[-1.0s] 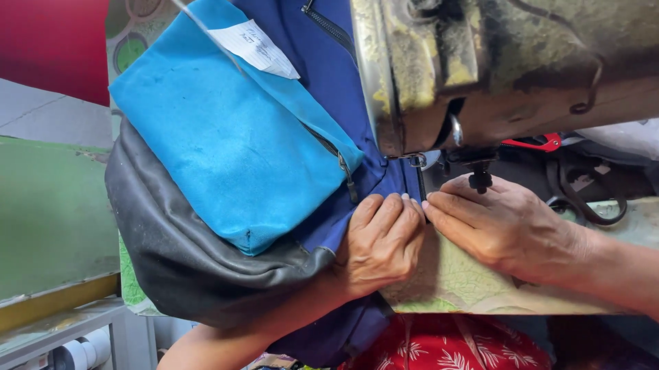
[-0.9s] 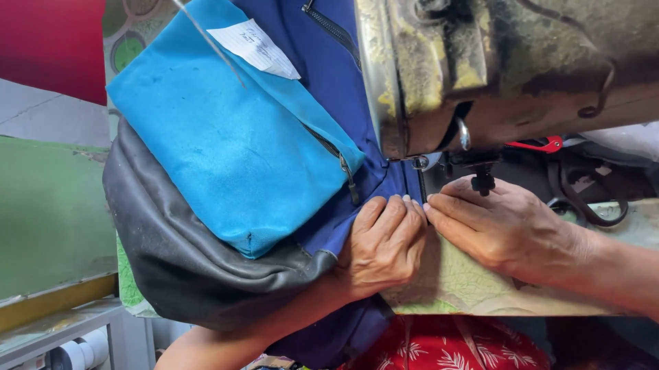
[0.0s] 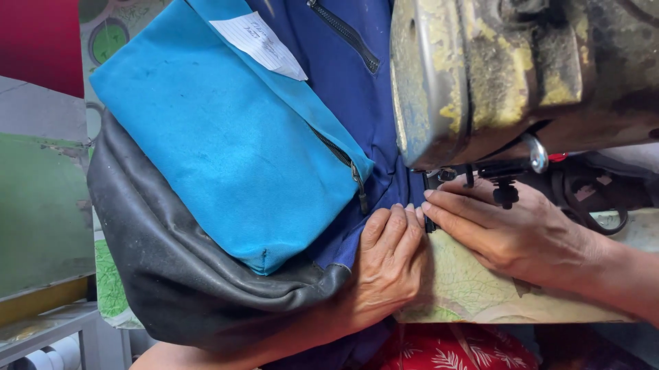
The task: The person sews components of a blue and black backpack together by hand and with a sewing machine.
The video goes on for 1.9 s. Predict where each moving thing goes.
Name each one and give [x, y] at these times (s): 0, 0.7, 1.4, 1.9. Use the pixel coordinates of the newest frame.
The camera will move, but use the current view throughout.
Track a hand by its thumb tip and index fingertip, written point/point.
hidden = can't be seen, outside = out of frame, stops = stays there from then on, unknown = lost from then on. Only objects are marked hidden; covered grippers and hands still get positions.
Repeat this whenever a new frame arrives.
blue and black backpack: [257, 170] [252, 168] [251, 152] [246, 135]
left hand: [417, 241]/[423, 214] [419, 225]/[412, 230] [413, 211]/[406, 224] [414, 194]/[405, 207]
right hand: [452, 222]/[429, 208] [451, 221]/[422, 208] [482, 214]/[424, 188] [473, 194]/[423, 179]

